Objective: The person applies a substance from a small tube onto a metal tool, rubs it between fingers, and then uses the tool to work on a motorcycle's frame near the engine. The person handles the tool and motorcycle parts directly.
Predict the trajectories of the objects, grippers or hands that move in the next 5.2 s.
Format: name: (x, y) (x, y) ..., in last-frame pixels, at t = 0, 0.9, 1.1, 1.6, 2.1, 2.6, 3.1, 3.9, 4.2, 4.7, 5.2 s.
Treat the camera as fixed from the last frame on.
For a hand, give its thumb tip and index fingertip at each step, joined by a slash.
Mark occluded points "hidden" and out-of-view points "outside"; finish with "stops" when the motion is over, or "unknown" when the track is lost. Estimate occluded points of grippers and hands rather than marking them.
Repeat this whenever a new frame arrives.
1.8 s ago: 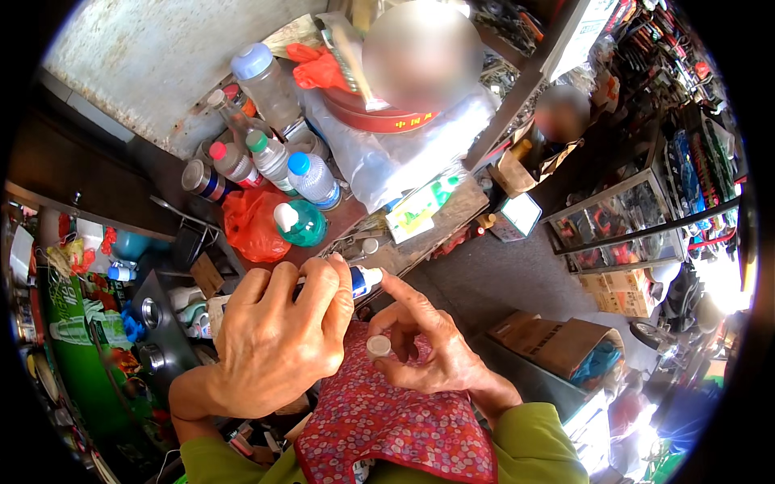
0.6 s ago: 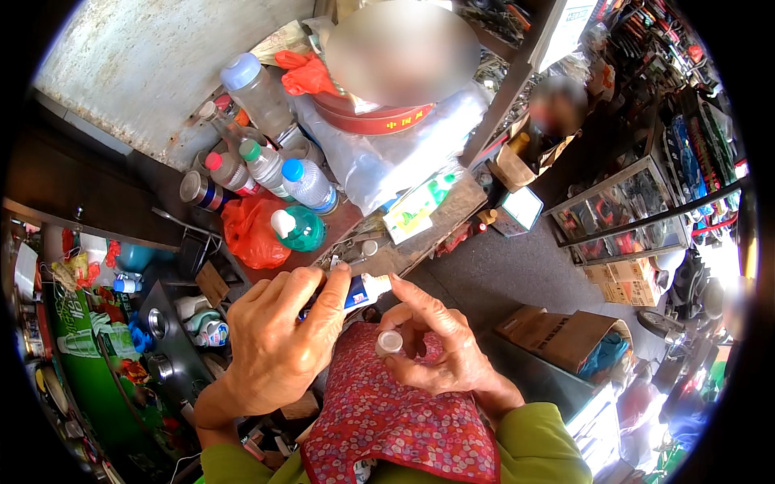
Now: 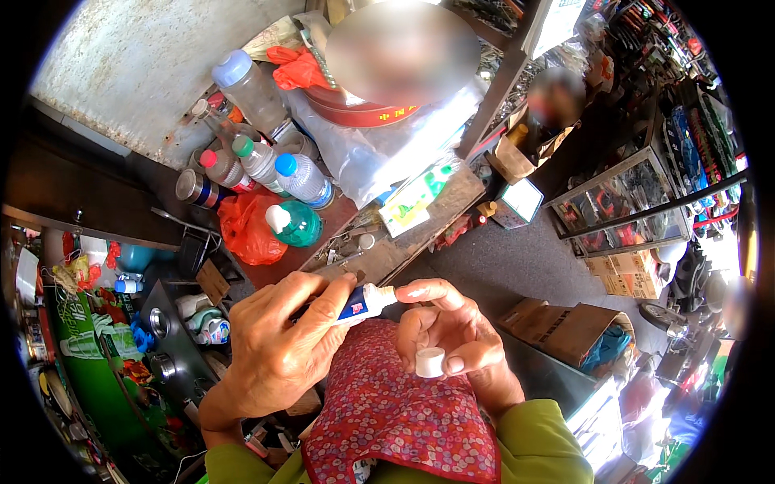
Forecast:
small blue and white tube: (349, 306) (357, 298) (362, 298) (360, 303) (351, 311) (348, 309) (363, 315) (357, 333) (343, 329) (329, 317) (309, 315)
small white tube cap: (430, 362) (386, 351) (387, 350) (382, 353) (398, 352) (441, 365) (430, 315) (402, 306) (386, 297) (370, 285) (362, 288)
left hand: (345, 315)/(346, 281) (324, 312)/(331, 277) (328, 314)/(336, 275) (322, 319)/(331, 285) (337, 326)/(341, 291) (341, 319)/(340, 288) (379, 329)/(375, 293) (399, 335)/(395, 308) (387, 331)/(382, 305) (376, 315)/(366, 290) (370, 321)/(368, 297)
right hand: (450, 374)/(398, 285) (396, 371)/(387, 282) (395, 371)/(391, 282) (392, 374)/(384, 286) (404, 370)/(390, 294) (467, 372)/(393, 303) (435, 334)/(457, 237) (382, 334)/(443, 218) (373, 321)/(419, 221) (359, 311)/(398, 202) (350, 294)/(368, 194)

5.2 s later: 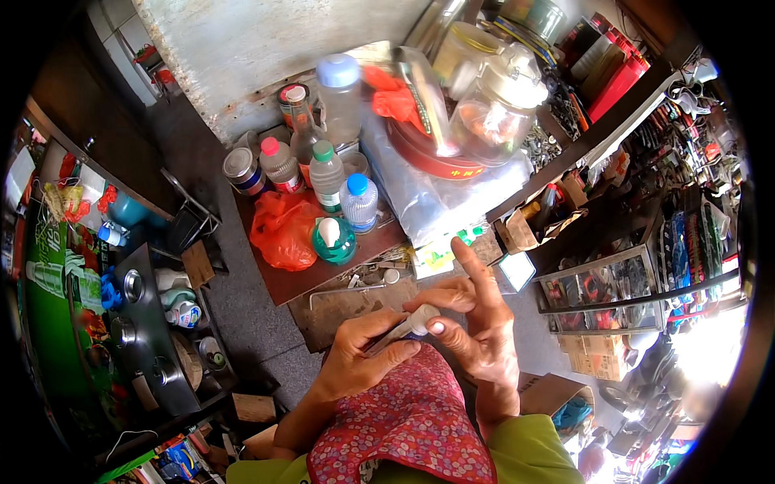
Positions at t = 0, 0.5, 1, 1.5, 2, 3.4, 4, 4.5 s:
small blue and white tube: (392, 334) (427, 237) (373, 167) hidden hidden (424, 182) hidden hidden
small white tube cap: (425, 318) (474, 209) hidden hidden hidden (419, 161) hidden hidden
L-shaped metal hex key: (344, 289) (344, 289) (344, 289) (344, 289) (344, 289) (345, 319) (537, 336) (611, 308)
left hand: (415, 349)/(417, 327) (368, 303)/(343, 266) (298, 365)/(298, 350) (303, 361)/(288, 342) (330, 343)/(310, 327) (321, 308)/(325, 320) (529, 314)/(527, 330) (607, 306)/(602, 316)
right hand: (423, 322)/(456, 240) (463, 218)/(520, 150) (380, 152)/(379, 104) (375, 168)/(356, 131) (381, 162)/(359, 127) (494, 351)/(498, 279) (615, 375)/(624, 323) (636, 396)/(647, 370)

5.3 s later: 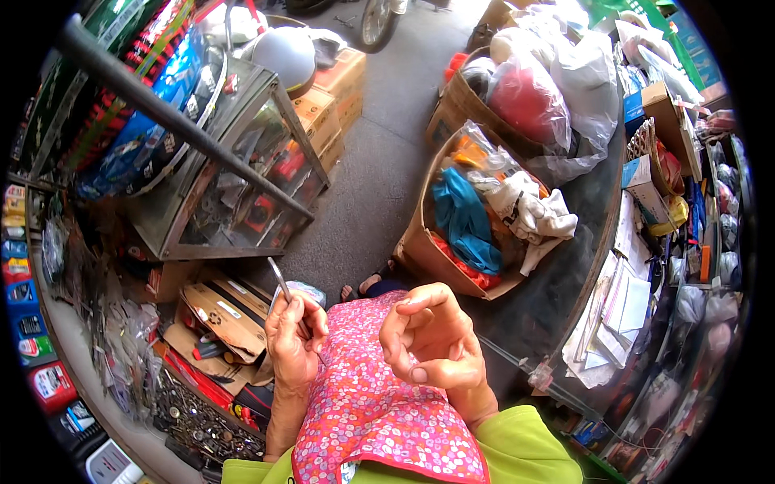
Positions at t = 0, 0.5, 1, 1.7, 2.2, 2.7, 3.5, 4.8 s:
L-shaped metal hex key: (286, 292) (333, 240) (316, 119) (369, 152) (404, 192) (390, 179) (348, 114) (373, 122)
left hand: (289, 296)/(307, 305) (374, 235)/(383, 217) (353, 156)/(365, 136) (383, 175)/(416, 143) (386, 222)/(432, 167) (376, 188)/(420, 156) (373, 179)/(398, 154) (372, 177)/(412, 136)
right hand: (418, 378)/(397, 297) (452, 290)/(425, 197) (479, 231)/(469, 160) (414, 250)/(418, 156) (412, 254)/(417, 158) (425, 260)/(416, 170) (446, 234)/(438, 150) (424, 255)/(413, 159)

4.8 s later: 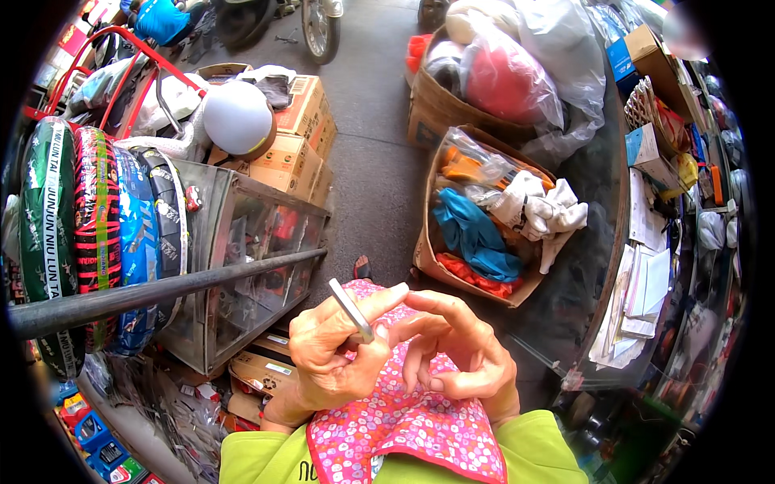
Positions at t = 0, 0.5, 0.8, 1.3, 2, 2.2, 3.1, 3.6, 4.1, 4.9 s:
L-shaped metal hex key: (354, 313) (335, 301) (346, 309) (277, 332) (384, 385) (399, 399) (408, 397) (343, 326) (321, 308) (428, 300)
left hand: (372, 324)/(398, 286) (368, 339)/(399, 297) (373, 354)/(407, 318) (344, 348)/(363, 318) (363, 358)/(393, 324) (370, 361)/(404, 328) (388, 364)/(408, 330) (374, 349)/(381, 300) (362, 351)/(376, 296) (435, 338)/(461, 308)
right hand: (437, 384)/(406, 287) (459, 390)/(412, 312) (458, 393)/(408, 324) (422, 360)/(392, 330) (416, 362)/(391, 315) (415, 365)/(391, 315) (439, 394)/(394, 297) (481, 384)/(395, 292) (422, 392)/(379, 311) (519, 372)/(573, 345)

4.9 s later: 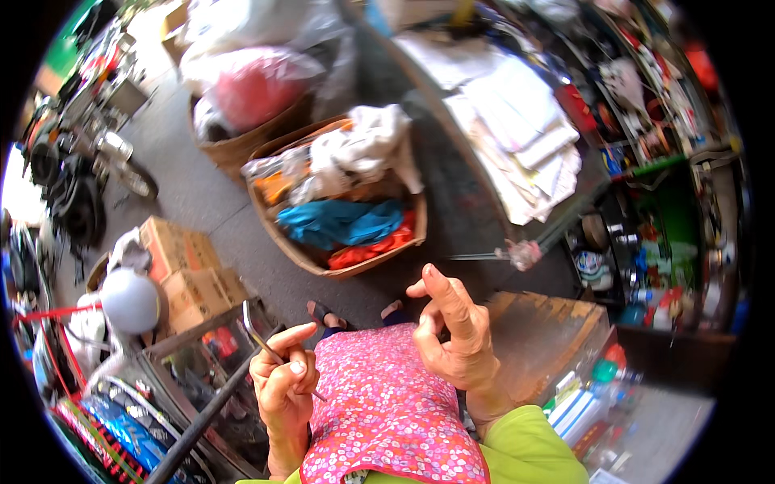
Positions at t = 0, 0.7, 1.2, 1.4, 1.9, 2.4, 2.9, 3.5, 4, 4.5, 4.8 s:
small blue and white tube: hidden hidden hidden hidden hidden hidden (648, 362) (642, 344) (641, 347) (637, 342) (632, 337)
small white tube cap: hidden hidden hidden hidden hidden hidden (651, 377) (653, 359) (649, 362) (646, 359) (638, 353)
L-shaped metal hex key: (266, 346) (595, 225) (628, 285) (642, 270) (646, 295) (641, 319) (645, 361) (642, 349) (639, 354) (636, 350) (630, 345)
left hand: (300, 368)/(308, 324) (594, 248)/(595, 219) (624, 304)/(621, 303) (638, 286)/(633, 284) (645, 302)/(639, 305) (637, 325)/(634, 326) (645, 354)/(640, 366) (644, 341)/(638, 350) (643, 345)/(637, 352) (639, 339)/(635, 344) (634, 334)/(631, 338)
right hand: (427, 322)/(429, 267) (623, 342)/(631, 292) (646, 292)/(647, 310) (644, 310)/(646, 338) (592, 413)/(616, 414) (594, 418)/(615, 422) (649, 369)/(650, 401) (652, 353)/(650, 384) (652, 354)/(642, 389) (647, 352)/(640, 380) (643, 345)/(627, 380)

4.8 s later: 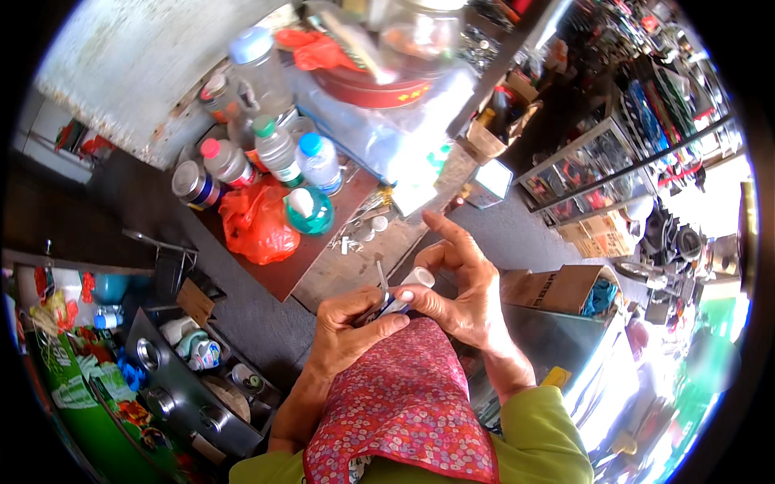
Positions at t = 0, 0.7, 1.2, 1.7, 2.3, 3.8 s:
small blue and white tube: (390, 310) (516, 309) (523, 299) (535, 292) (542, 299) (545, 281)
small white tube cap: (419, 280) (538, 292) (565, 282) (568, 303) (570, 308) (537, 323)
L-shaped metal hex key: (384, 290) (517, 290) (524, 275) (538, 275) (547, 288) (554, 280)
left hand: (402, 319)/(401, 308) (525, 318)/(521, 311) (528, 308)/(526, 297) (537, 303)/(534, 280) (545, 308)/(541, 287) (542, 293)/(551, 271)
right hand: (400, 302)/(434, 209) (551, 303)/(582, 241) (563, 299)/(583, 244) (552, 317)/(584, 284) (554, 326)/(571, 292) (518, 342)/(561, 283)

